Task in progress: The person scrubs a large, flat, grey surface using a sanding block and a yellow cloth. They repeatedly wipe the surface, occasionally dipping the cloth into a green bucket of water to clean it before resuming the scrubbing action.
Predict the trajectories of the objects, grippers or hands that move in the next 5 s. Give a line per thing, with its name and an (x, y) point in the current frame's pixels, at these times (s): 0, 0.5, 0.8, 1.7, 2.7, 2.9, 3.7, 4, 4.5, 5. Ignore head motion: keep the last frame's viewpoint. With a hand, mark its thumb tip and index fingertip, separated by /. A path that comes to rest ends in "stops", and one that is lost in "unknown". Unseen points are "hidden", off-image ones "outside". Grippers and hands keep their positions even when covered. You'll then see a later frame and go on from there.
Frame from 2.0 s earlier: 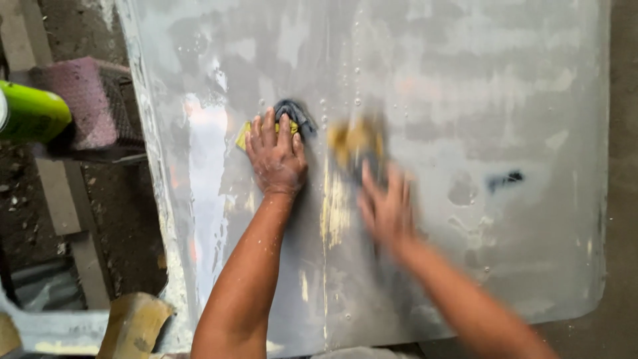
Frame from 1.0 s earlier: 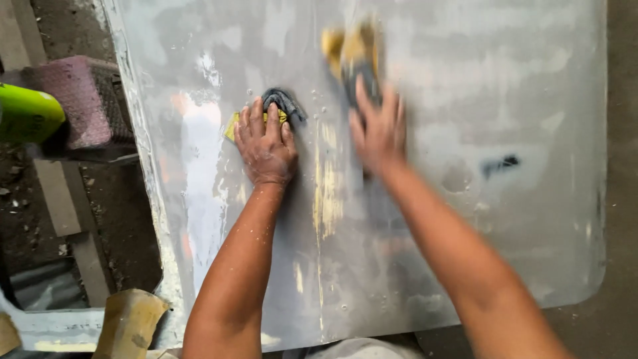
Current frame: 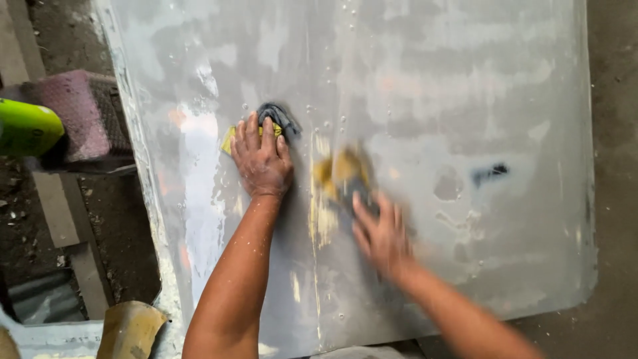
sanding block with yellow-backed sandpaper: (359, 202) (357, 228) (355, 104) (376, 97) (472, 180) (477, 63) (463, 58) (427, 179) (429, 132) (494, 26)
yellow and grey cloth: (260, 131) (262, 131) (260, 128) (261, 134) (364, 133) (367, 134) (365, 133) (364, 129) stops
left hand: (281, 137)/(268, 117) (281, 139)/(268, 119) (279, 139)/(267, 119) (287, 144)/(273, 126) (392, 152)/(385, 130) (393, 152)/(387, 130) (390, 152)/(384, 129) stops
right hand: (357, 227)/(356, 196) (356, 256)/(356, 227) (348, 130)/(354, 94) (374, 123)/(376, 89) (467, 205)/(470, 177) (464, 87)/(476, 52) (450, 78)/(463, 43) (426, 208)/(428, 178) (425, 163)/(431, 125) (479, 45)/(494, 9)

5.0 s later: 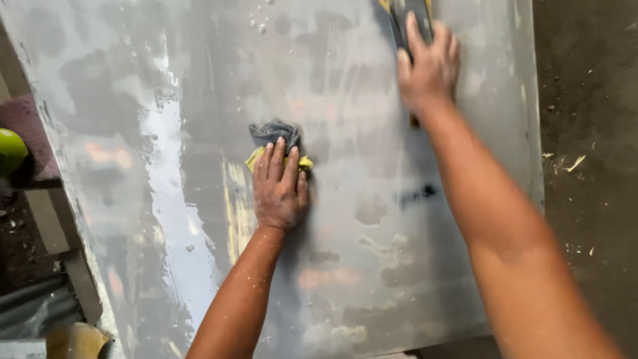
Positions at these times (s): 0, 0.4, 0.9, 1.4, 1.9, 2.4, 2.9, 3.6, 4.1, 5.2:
sanding block with yellow-backed sandpaper: (414, 35) (452, 152) (480, 175) (478, 246) (476, 250) (462, 261) outside outside (544, 305) (509, 261)
yellow and grey cloth: (278, 151) (276, 150) (279, 151) (465, 156) (371, 70) (386, 236) outside outside (595, 289) hidden
left hand: (301, 175)/(294, 148) (301, 174)/(295, 148) (302, 168)/(295, 144) (468, 186)/(490, 166) (373, 109)/(379, 77) (371, 270)/(388, 250) outside outside (594, 295)/(589, 292) (481, 232)/(476, 229)
right hand: (401, 55)/(411, 16) (442, 178)/(450, 146) (466, 199)/(480, 169) (460, 268)/(477, 245) (460, 267)/(477, 244) (437, 269)/(463, 255) outside/(490, 341) outside/(587, 353) (563, 300)/(556, 289) (521, 258)/(514, 252)

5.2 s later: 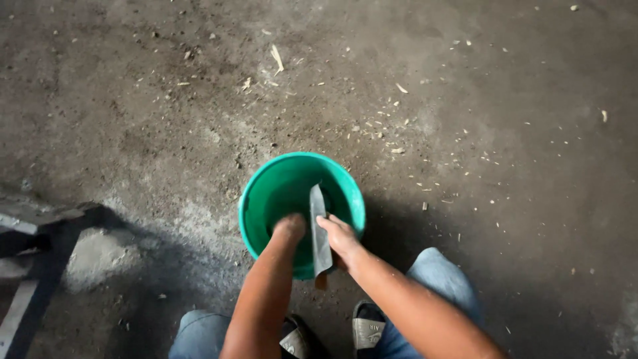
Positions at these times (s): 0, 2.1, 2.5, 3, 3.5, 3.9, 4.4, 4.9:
sanding block with yellow-backed sandpaper: (321, 232) (328, 227) (330, 246) (320, 239) (317, 235) (325, 234) (322, 237) (319, 233)
yellow and grey cloth: hidden hidden (303, 216) (295, 201) (300, 207) (305, 215) (294, 199) (295, 206)
left hand: (303, 220)/(302, 220) (306, 217)/(301, 214) (320, 226)/(305, 217) (298, 205)/(294, 209) (305, 218)/(301, 218) (305, 233)/(301, 229) (300, 200)/(289, 200) (304, 222)/(298, 218)
right hand: (319, 217)/(318, 215) (326, 211)/(322, 207) (323, 217)/(309, 220) (318, 222)/(313, 219) (317, 220)/(315, 213) (323, 212)/(319, 210) (314, 210)/(304, 213) (317, 215)/(319, 207)

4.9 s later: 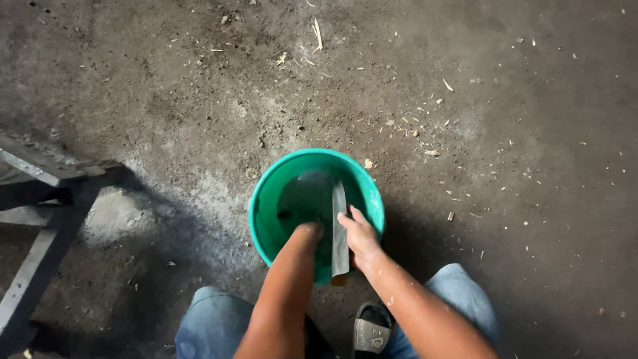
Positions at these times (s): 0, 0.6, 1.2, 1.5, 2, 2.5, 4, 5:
sanding block with yellow-backed sandpaper: (340, 232) (336, 256) (336, 228) (338, 228) (342, 227) (336, 235) hidden hidden
yellow and grey cloth: (323, 205) (330, 228) (310, 205) (314, 206) (321, 207) (330, 209) (235, 245) hidden
left hand: (323, 215)/(318, 210) (311, 235)/(319, 234) (305, 198)/(303, 195) (312, 203)/(305, 201) (318, 223)/(315, 223) (334, 213)/(318, 207) (295, 314)/(282, 285) unknown
right hand: (341, 214)/(343, 205) (340, 215)/(334, 208) (335, 214)/(341, 200) (339, 212)/(346, 201) (342, 211)/(350, 200) (340, 204)/(326, 197) (324, 223)/(305, 223) unknown

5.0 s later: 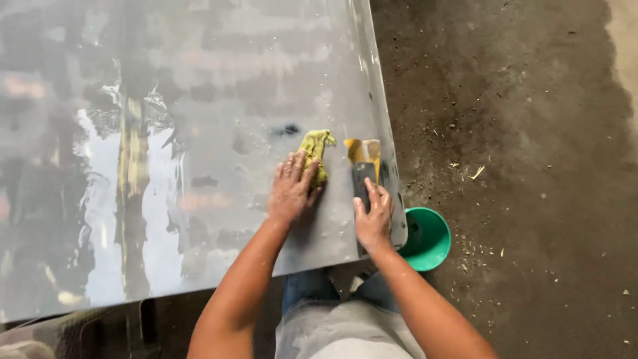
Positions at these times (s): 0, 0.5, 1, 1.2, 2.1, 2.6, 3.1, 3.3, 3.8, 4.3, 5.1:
sanding block with yellow-backed sandpaper: (366, 189) (354, 129) (338, 115) (333, 130) (336, 21) outside outside outside (271, 37) outside (273, 5)
yellow and grey cloth: (314, 156) (298, 107) (306, 148) (306, 146) (292, 51) outside outside outside (217, 81) (217, 81) (220, 74)
left hand: (321, 191)/(315, 159) (297, 135)/(288, 113) (338, 169)/(319, 151) (337, 165)/(317, 146) (328, 51)/(305, 42) outside outside (244, 11)/(223, 6) (239, 77)/(217, 86) (242, 77)/(215, 81) (246, 67)/(218, 72)
right hand: (356, 203)/(368, 181) (344, 143)/(354, 118) (339, 136)/(338, 110) (344, 148)/(331, 126) (350, 43)/(334, 20) outside outside outside (292, 25)/(265, 35) (264, 4)/outside (280, 34)/outside

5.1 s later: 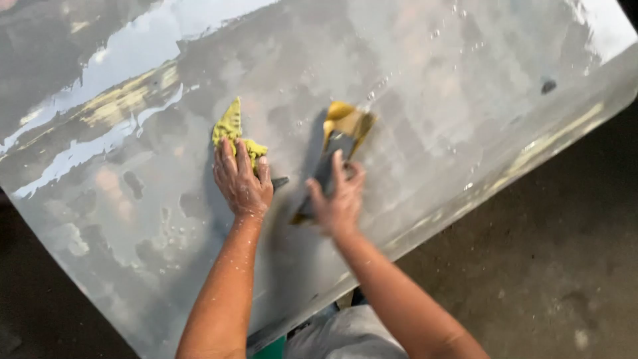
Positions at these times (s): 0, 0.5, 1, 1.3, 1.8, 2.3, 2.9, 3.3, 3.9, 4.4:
sanding block with yellow-backed sandpaper: (334, 163) (299, 207) (343, 192) (481, 102) (397, 140) (487, 31) (542, 20) (449, 73) (462, 61) (358, 101)
yellow and grey cloth: (237, 142) (254, 168) (267, 171) (283, 168) (324, 165) (352, 149) (410, 132) (363, 181) (341, 190) (342, 189)
left hand: (263, 160)/(238, 138) (268, 201)/(262, 174) (282, 198)/(273, 174) (313, 187)/(294, 171) (356, 179)/(333, 162) (384, 157)/(360, 145) (440, 137)/(417, 130) (371, 188)/(347, 195) (351, 197)/(324, 203) (351, 196)/(324, 202)
right hand: (310, 182)/(341, 149) (314, 231)/(295, 198) (351, 210)/(329, 183) (467, 128)/(464, 94) (393, 160)/(388, 126) (475, 59)/(474, 23) (536, 47)/(519, 20) (446, 95)/(423, 75) (461, 87)/(437, 71) (369, 116)/(338, 102)

